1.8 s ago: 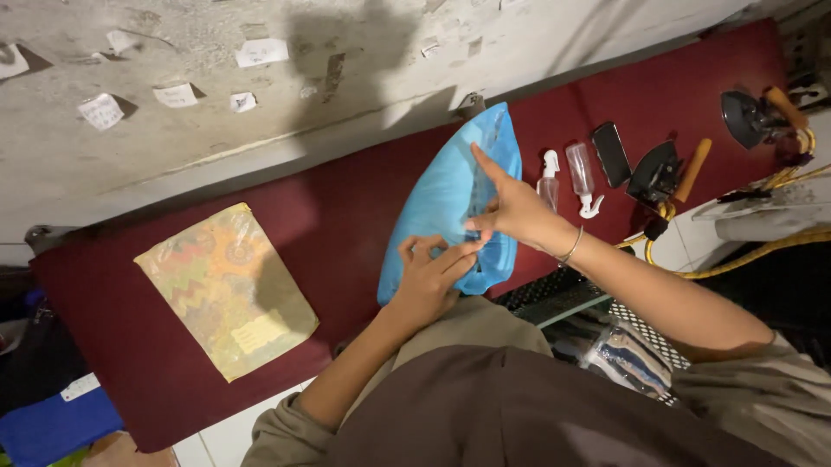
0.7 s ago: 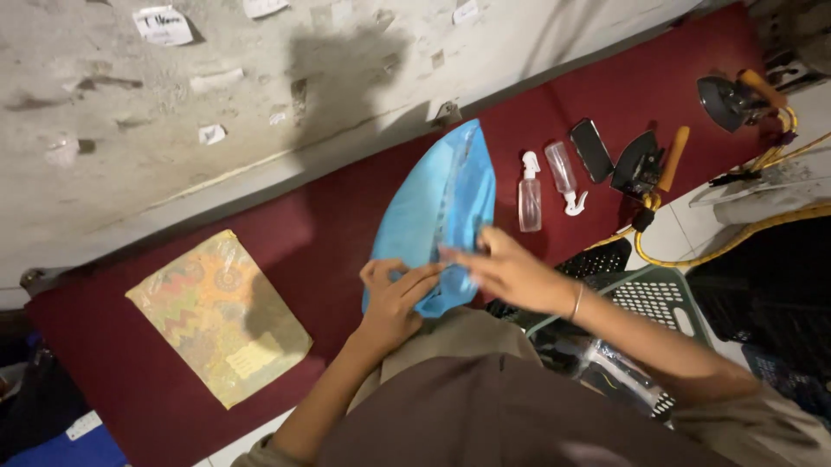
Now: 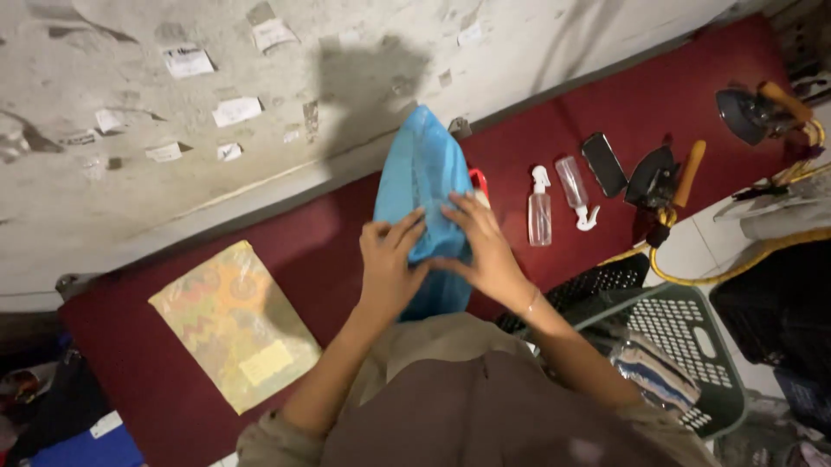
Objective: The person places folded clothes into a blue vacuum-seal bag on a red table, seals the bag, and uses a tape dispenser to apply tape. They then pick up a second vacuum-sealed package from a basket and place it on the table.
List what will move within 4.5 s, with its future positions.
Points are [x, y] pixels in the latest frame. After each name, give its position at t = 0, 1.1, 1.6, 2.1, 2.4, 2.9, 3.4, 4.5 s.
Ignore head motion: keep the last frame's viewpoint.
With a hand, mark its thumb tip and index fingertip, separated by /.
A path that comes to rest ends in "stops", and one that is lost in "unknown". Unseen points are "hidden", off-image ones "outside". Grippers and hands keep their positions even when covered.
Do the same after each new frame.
blue plastic bag of folded clothes: [423, 208] [435, 219] [437, 219] [436, 225] [443, 214] [446, 218] [448, 227] [436, 238]
left hand: [438, 261]/[425, 227] [464, 285]/[449, 284] [457, 286]/[458, 292] [463, 287]/[440, 280] [464, 269]/[438, 253] [465, 262]/[445, 268] [469, 288]/[461, 296] [472, 293]/[460, 298]
right hand: [436, 266]/[446, 210] [475, 264]/[465, 233] [480, 268]/[466, 235] [509, 244]/[516, 231] [491, 246]/[487, 245] [483, 261]/[481, 264] [514, 249]/[514, 248] [463, 274]/[456, 197]

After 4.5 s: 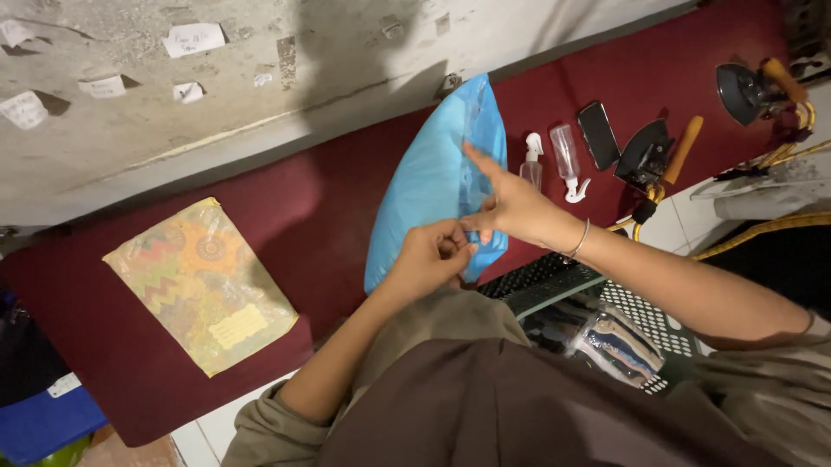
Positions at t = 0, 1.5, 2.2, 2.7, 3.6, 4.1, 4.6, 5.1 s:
blue plastic bag of folded clothes: [439, 188] [407, 178] [399, 211] [392, 218] [368, 235] [358, 225] [362, 232] [360, 220]
left hand: [474, 249]/[461, 253] [381, 192]/[383, 150] [374, 120]/[359, 102] [358, 183]/[338, 155] [373, 141]/[367, 134] [347, 121]/[338, 101] [360, 151]/[356, 127] [340, 180]/[356, 143]
right hand: [467, 228]/[463, 145] [399, 165]/[381, 164] [388, 93]/[379, 82] [438, 157]/[409, 145] [378, 146]/[377, 129] [363, 131]/[360, 115] [374, 138]/[372, 129] [375, 170]/[359, 151]

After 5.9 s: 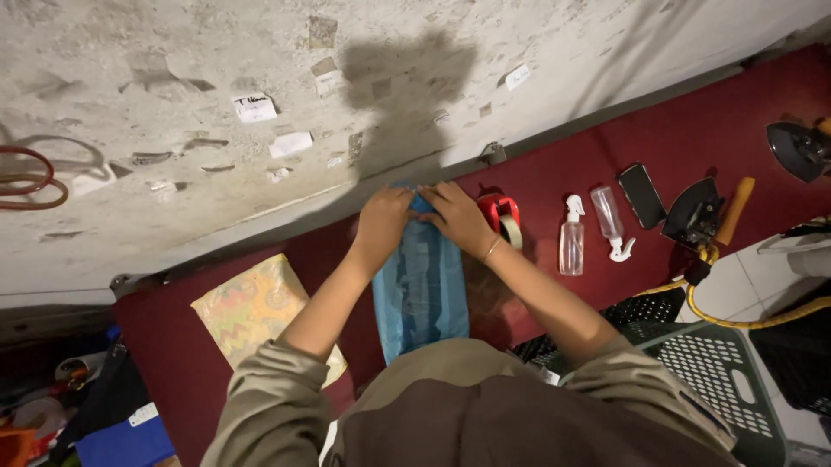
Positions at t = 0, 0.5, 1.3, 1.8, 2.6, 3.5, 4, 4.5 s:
left hand: [413, 213]/[414, 193] [403, 205]/[406, 197] [418, 232]/[415, 200] [438, 245]/[405, 203] [433, 245]/[402, 203] [432, 242]/[406, 211] [441, 244]/[420, 200] [474, 282]/[506, 297]
right hand: [424, 217]/[420, 187] [431, 202]/[428, 198] [439, 240]/[429, 211] [521, 275]/[521, 270] [500, 295]/[501, 295] [414, 195]/[459, 151] [480, 244]/[499, 223] [493, 278]/[489, 279]

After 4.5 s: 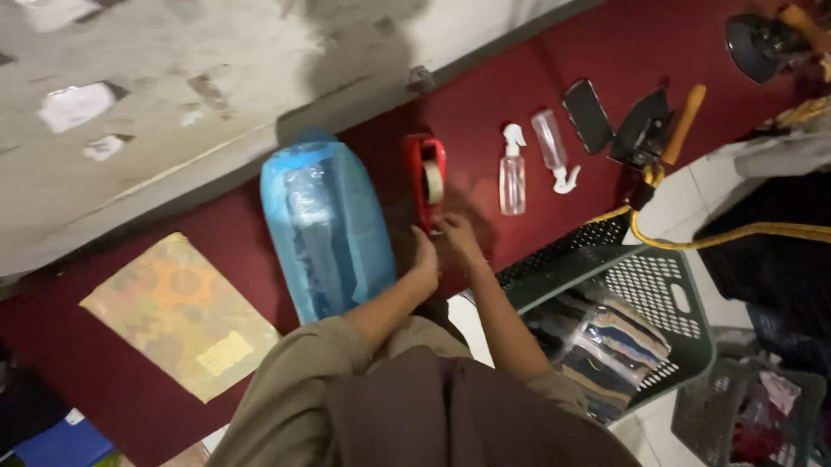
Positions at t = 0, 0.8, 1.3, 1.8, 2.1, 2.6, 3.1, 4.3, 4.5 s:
blue plastic bag of folded clothes: [327, 231] [327, 231] [327, 231] [327, 231] [327, 231] [333, 230] [310, 248] [311, 254] [318, 243]
long strip of clear tape: hidden [448, 271] [443, 236] [309, 156] [303, 154] hidden hidden hidden hidden
left hand: [417, 228]/[453, 239] [447, 243]/[436, 250] [429, 221]/[430, 209] [274, 166]/[266, 153] [269, 159]/[260, 149] [339, 198]/[310, 157] [261, 189]/[242, 182] [251, 235]/[254, 217] [285, 187]/[258, 168]
right hand: [438, 221]/[434, 221] [453, 287]/[449, 291] [455, 257]/[453, 253] [338, 141]/[358, 78] [326, 137]/[352, 74] [324, 196]/[316, 152] [296, 193]/[297, 147] [322, 292]/[351, 261] [338, 268]/[363, 243]

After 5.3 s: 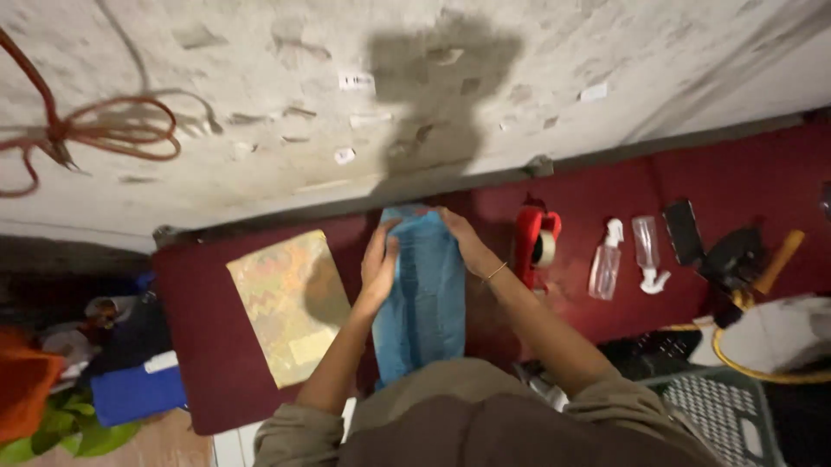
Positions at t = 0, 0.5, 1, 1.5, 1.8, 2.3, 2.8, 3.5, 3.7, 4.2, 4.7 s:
blue plastic bag of folded clothes: [421, 292] [436, 280] [427, 279] [429, 277] [432, 271] [435, 271] [435, 271] [438, 266] [435, 263] [433, 263] [428, 265]
left hand: [396, 237]/[396, 219] [441, 356]/[430, 321] [463, 381]/[455, 372] [442, 378]/[398, 288] [445, 348]/[433, 294] [454, 340]/[464, 320] [460, 326]/[461, 328] [466, 322]/[460, 327] [463, 317]/[462, 319] stops
right hand: [448, 208]/[420, 212] [467, 371]/[473, 318] [467, 356]/[471, 337] [468, 346]/[460, 337] [471, 331]/[465, 324] [471, 343]/[467, 337] [561, 284]/[567, 278] [540, 290]/[536, 295] [535, 296]/[537, 297] [494, 281]/[510, 226] [442, 297]/[435, 218]

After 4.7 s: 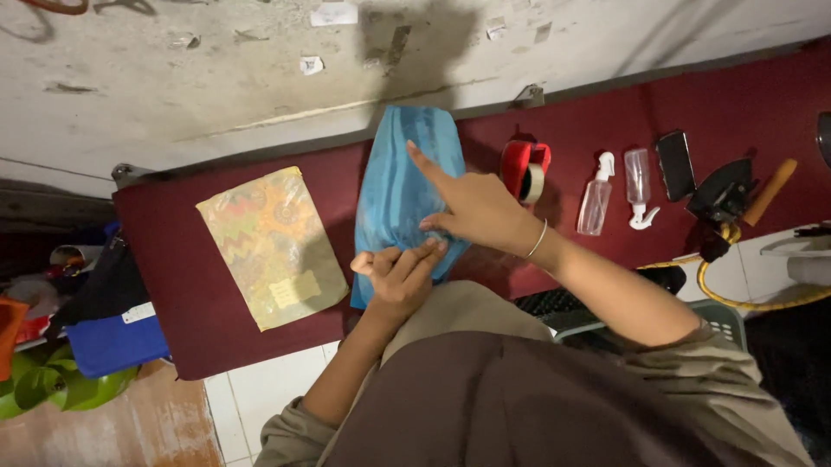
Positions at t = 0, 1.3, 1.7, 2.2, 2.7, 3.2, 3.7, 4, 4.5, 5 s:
blue plastic bag of folded clothes: [409, 201] [410, 204] [420, 211] [417, 219] [422, 211] stops
left hand: [439, 248]/[438, 246] [384, 218]/[344, 174] [415, 233]/[374, 209] [401, 158]/[385, 131] [413, 124]/[407, 117] [422, 118]/[415, 119] [424, 172]/[427, 152] [407, 138]/[410, 119] [413, 118]/[409, 115] [400, 140]/[416, 124]
right hand: [422, 228]/[414, 141] [462, 206]/[463, 187] [466, 226]/[463, 208] [414, 141]/[425, 116] [424, 104]/[425, 93] [451, 123]/[447, 112] [431, 131]/[425, 114] [425, 148]/[415, 124] [415, 185]/[414, 147] [416, 188]/[413, 156]

